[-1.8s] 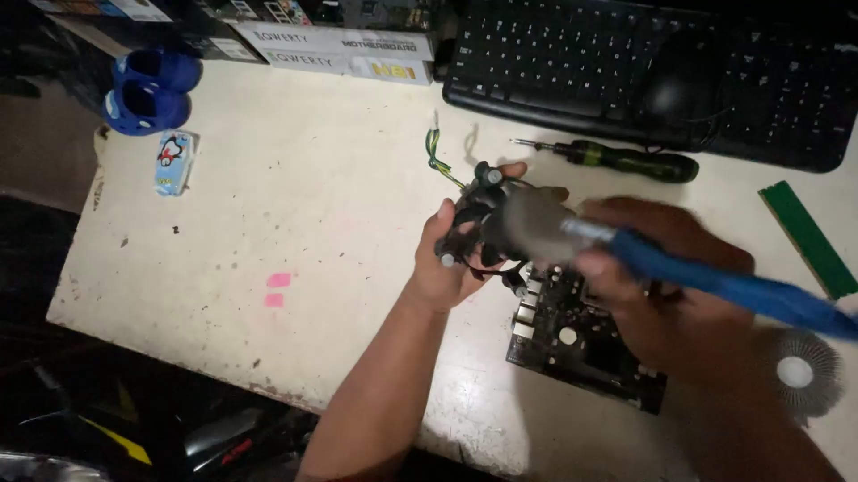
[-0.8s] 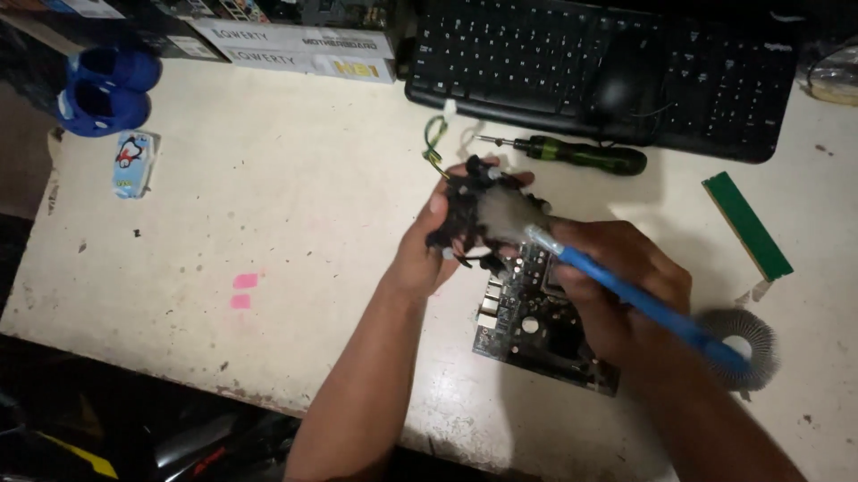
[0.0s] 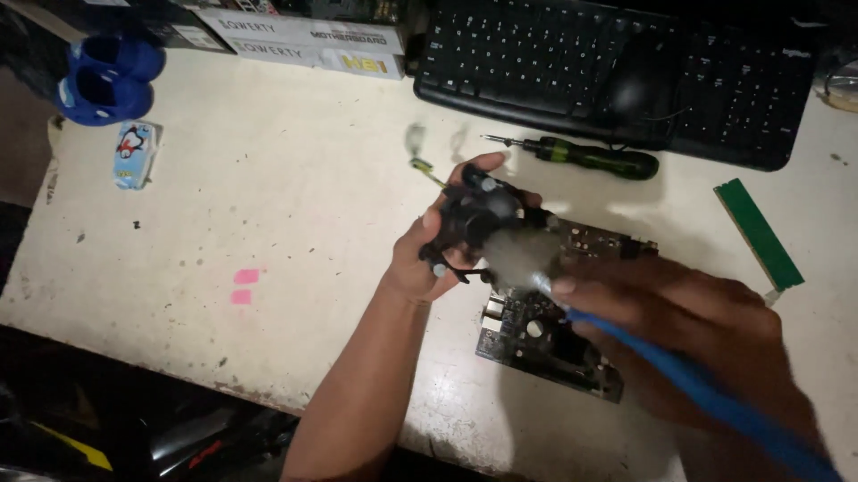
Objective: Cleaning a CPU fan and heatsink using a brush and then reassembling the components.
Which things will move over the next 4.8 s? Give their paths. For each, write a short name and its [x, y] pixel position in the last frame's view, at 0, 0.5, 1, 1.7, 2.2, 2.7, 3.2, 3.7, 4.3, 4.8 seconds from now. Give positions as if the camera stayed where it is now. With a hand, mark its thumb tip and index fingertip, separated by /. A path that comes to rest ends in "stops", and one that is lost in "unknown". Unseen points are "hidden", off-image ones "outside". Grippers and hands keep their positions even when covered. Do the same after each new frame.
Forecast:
black CPU fan with blue label: [476, 224] [481, 222] [503, 227] [488, 239] [478, 232] [438, 220] [443, 218] [442, 222] [434, 214] [433, 218]
blue-handled paintbrush: [627, 341] [610, 318] [590, 301] [563, 335] [521, 327] [602, 322] [507, 286] [497, 292] [577, 262] [584, 239]
left hand: [434, 215]/[504, 159] [441, 196]/[514, 159] [463, 219]/[531, 172] [446, 224]/[501, 166] [446, 233]/[496, 164] [381, 225]/[444, 130] [407, 263]/[440, 139] [404, 257]/[441, 140] [391, 252]/[421, 137] [410, 266]/[414, 142]
right hand: [567, 322]/[556, 292] [558, 307]/[550, 268] [551, 269]/[547, 254] [536, 323]/[498, 301] [494, 314]/[460, 303] [553, 325]/[555, 279] [486, 267]/[472, 242] [460, 274]/[439, 259] [516, 255]/[521, 202] [539, 230]/[536, 200]

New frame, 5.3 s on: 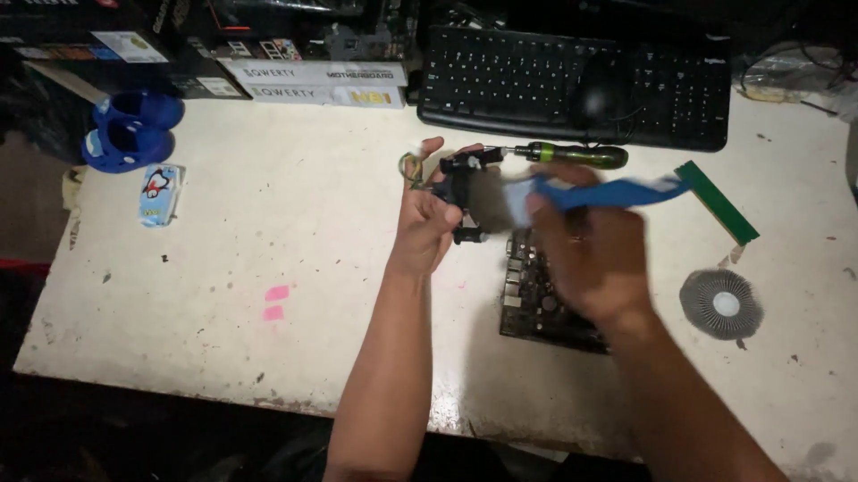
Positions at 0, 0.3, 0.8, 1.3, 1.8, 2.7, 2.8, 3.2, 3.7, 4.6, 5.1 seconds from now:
black CPU fan with blue label: [465, 194] [389, 159] [122, 235] outside outside [335, 211] [387, 188] [481, 189] [472, 178] [503, 186] [518, 187]
blue-handled paintbrush: [570, 197] [575, 197] [328, 350] [325, 389] [344, 258] [585, 164] [609, 171] [630, 190] [660, 205] [588, 258] [638, 261]
left hand: [461, 213]/[437, 140] [388, 169]/[352, 141] [80, 271]/[51, 219] outside outside [303, 225]/[324, 178] [344, 195]/[379, 159] [475, 234]/[468, 154] [470, 219]/[450, 152] [499, 222]/[494, 154] [535, 233]/[508, 163]
right hand: [536, 200]/[532, 170] [534, 200]/[527, 179] [329, 363]/[310, 333] [372, 420]/[327, 385] [346, 261]/[320, 253] [539, 162]/[535, 129] [558, 164]/[553, 130] [574, 192]/[566, 168] [623, 196]/[623, 175] [563, 251]/[560, 225] [597, 241]/[587, 227]

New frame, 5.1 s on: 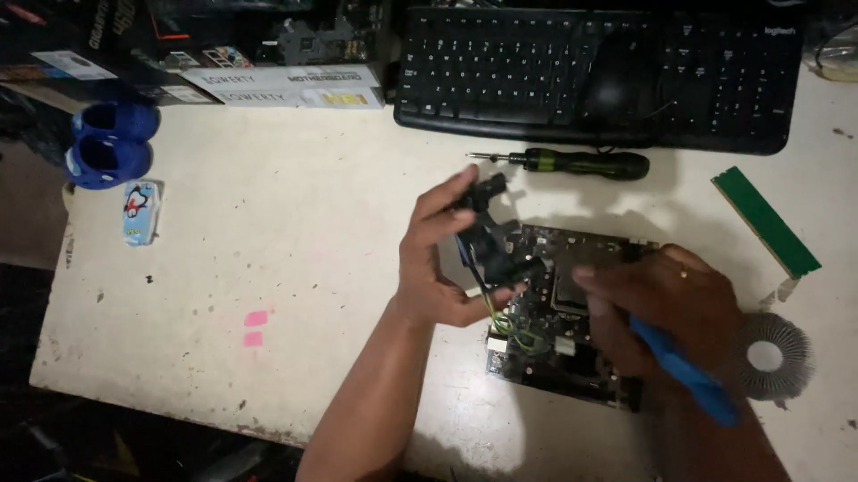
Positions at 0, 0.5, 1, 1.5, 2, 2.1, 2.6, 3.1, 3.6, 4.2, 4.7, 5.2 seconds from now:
black CPU fan with blue label: [488, 237] [510, 255] [530, 243] [540, 253] [507, 223] [504, 220] [486, 222] [464, 200] [475, 188] [470, 203] [479, 221] [492, 219]
blue-handled paintbrush: [641, 329] [604, 324] [604, 316] [653, 338] [600, 301] [598, 302] [611, 303] [655, 265] [605, 282] [683, 281] [660, 245] [687, 237]
left hand: [513, 286]/[468, 213] [520, 297]/[503, 235] [531, 291]/[502, 238] [512, 314]/[489, 193] [490, 280]/[450, 165] [486, 280]/[445, 162] [470, 277]/[433, 154] [444, 206]/[440, 165] [451, 199]/[459, 148] [432, 222]/[452, 148] [435, 235]/[471, 148] [442, 231]/[470, 159]
right hand: [592, 295]/[578, 280] [552, 293]/[557, 279] [558, 285]/[564, 279] [595, 313]/[607, 282] [552, 292]/[570, 269] [551, 296]/[568, 269] [561, 296]/[581, 280] [639, 286]/[641, 300] [585, 283]/[598, 255] [625, 277]/[632, 259] [614, 243]/[608, 215] [625, 221]/[624, 204]

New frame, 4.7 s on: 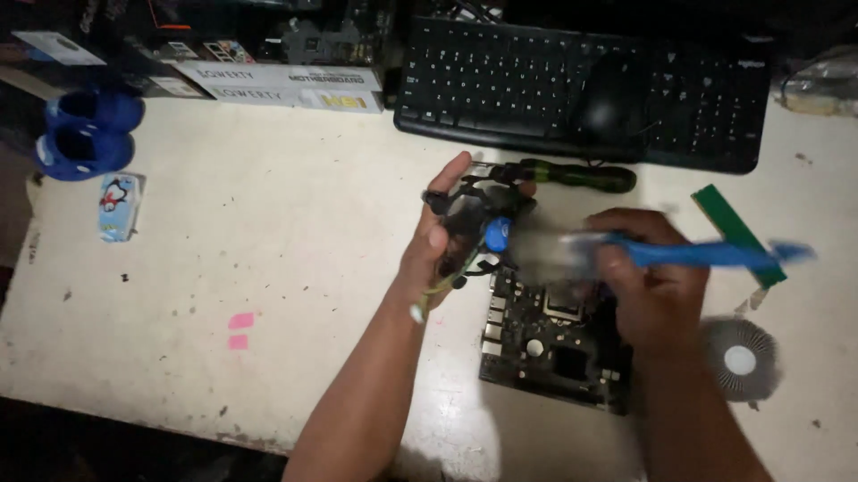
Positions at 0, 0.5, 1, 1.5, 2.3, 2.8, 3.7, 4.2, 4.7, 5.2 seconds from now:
black CPU fan with blue label: [480, 225] [491, 224] [488, 214] [488, 204] [471, 229] [486, 243] [499, 263] [494, 237] [477, 220] [478, 222]
blue-handled paintbrush: [650, 253] [672, 247] [665, 243] [657, 241] [653, 259] [637, 258] [632, 274] [692, 246] [607, 293] [632, 305]
left hand: [440, 237]/[471, 155] [443, 233]/[471, 165] [460, 221]/[473, 165] [462, 233]/[466, 163] [472, 279]/[450, 167] [498, 300]/[477, 190] [524, 297]/[501, 213] [485, 285]/[480, 199] [498, 260]/[477, 180] [495, 267]/[465, 185]
right hand: [608, 251]/[601, 224] [616, 230]/[615, 215] [602, 228]/[597, 217] [605, 226]/[599, 213] [590, 245]/[603, 218] [586, 252]/[586, 232] [589, 259]/[597, 233] [641, 239]/[643, 208] [587, 265]/[596, 247] [590, 275]/[589, 258]

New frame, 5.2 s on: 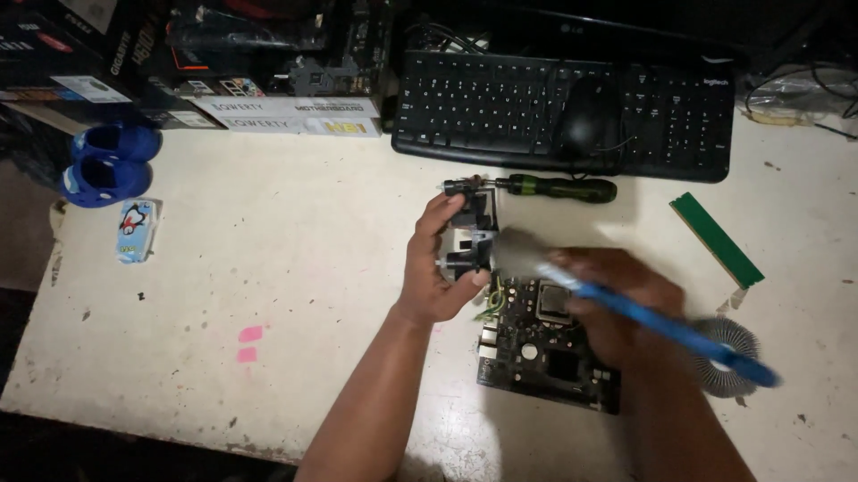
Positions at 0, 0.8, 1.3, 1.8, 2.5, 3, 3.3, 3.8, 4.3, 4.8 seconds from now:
black CPU fan with blue label: [471, 230] [446, 218] [439, 209] [436, 206] [460, 218] [457, 218] stops
blue-handled paintbrush: [614, 301] [608, 285] [597, 299] [577, 304] [594, 302] [585, 300] [576, 305] [580, 299] [576, 303] [562, 303]
left hand: [488, 272]/[458, 198] [429, 266]/[411, 182] [427, 244]/[405, 183] [428, 232]/[400, 187] [416, 233]/[420, 166] [426, 244]/[424, 173] [436, 254]/[419, 176] [438, 259]/[419, 179] [434, 255]/[424, 183] [427, 240]/[425, 176]
right hand: [575, 275]/[573, 260] [564, 266]/[578, 237] [544, 293]/[547, 271] [538, 293]/[537, 270] [564, 288]/[562, 267] [541, 300]/[551, 280] [546, 291]/[546, 287] [547, 290]/[548, 279] [538, 298]/[536, 277] [520, 299]/[522, 271]

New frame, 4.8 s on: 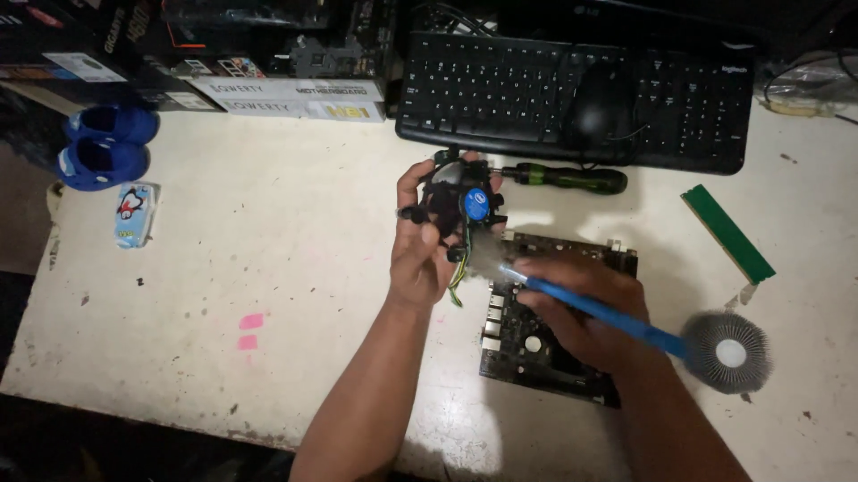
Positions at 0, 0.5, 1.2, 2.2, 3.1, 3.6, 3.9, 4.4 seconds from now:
black CPU fan with blue label: [459, 205] [466, 207] [460, 208] [464, 218] [479, 235] [483, 238] [485, 239] [468, 233]
blue-handled paintbrush: [570, 299] [581, 297] [601, 301] [623, 284] [644, 279] [693, 271] [683, 285] [627, 284]
left hand: [432, 231]/[431, 164] [436, 233]/[443, 167] [436, 237]/[450, 173] [424, 228]/[459, 170] [449, 251]/[484, 169] [481, 276]/[486, 190] [481, 274]/[490, 194] [448, 260]/[476, 187]
right hand: [527, 293]/[529, 264] [551, 294]/[556, 278] [560, 290]/[563, 264] [590, 280]/[589, 253] [618, 267]/[612, 250] [652, 260]/[651, 243] [644, 263]/[645, 246] [592, 276]/[585, 255]

